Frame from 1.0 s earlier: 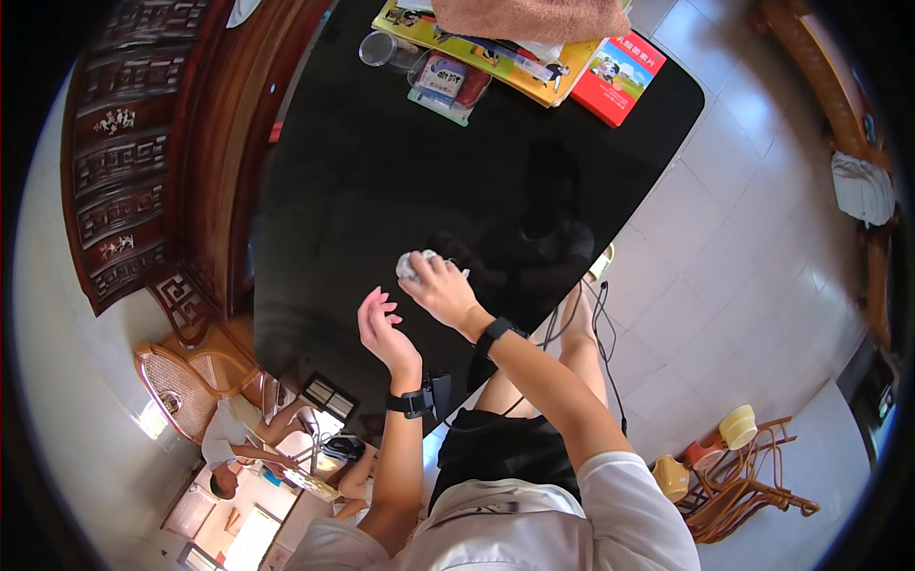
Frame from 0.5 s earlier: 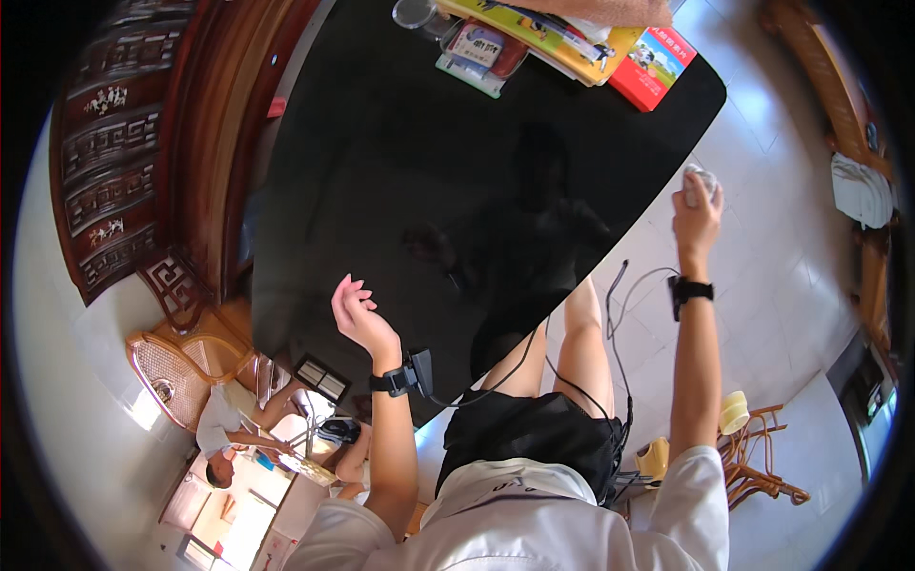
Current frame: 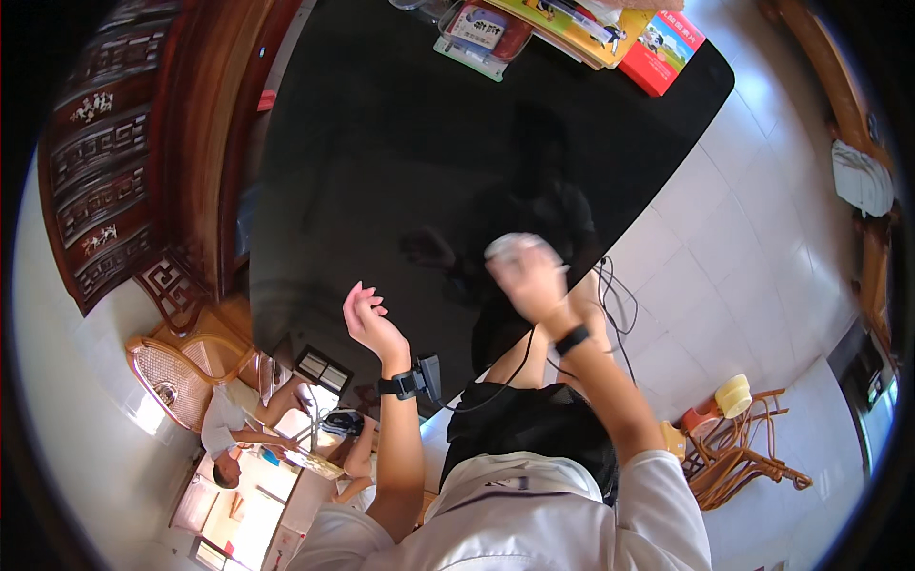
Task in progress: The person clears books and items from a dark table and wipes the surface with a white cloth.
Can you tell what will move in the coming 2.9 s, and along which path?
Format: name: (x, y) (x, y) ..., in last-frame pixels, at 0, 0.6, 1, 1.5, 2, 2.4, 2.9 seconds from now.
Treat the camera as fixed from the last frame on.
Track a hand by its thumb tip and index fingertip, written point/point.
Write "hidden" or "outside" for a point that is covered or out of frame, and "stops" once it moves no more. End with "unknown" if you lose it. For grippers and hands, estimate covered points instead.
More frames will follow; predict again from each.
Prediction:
crumpled white cloth: (512, 250) (506, 306) (752, 118) (716, 72) (752, 134) (723, 128) (724, 26)
red carton with cow picture: (662, 51) (662, 51) (662, 51) (662, 51) (671, 57) (668, 121) (612, 149)
left hand: (362, 293)/(361, 278) (383, 277)/(384, 262) (433, 247)/(430, 231) (594, 194)/(593, 190) (681, 103)/(661, 59) (663, 165)/(634, 109) (620, 213)/(568, 154)
right hand: (513, 270)/(507, 256) (513, 321)/(503, 313) (732, 122)/(744, 104) (711, 95)/(718, 71) (748, 136)/(760, 119) (715, 149)/(733, 121) (716, 48)/(716, 22)

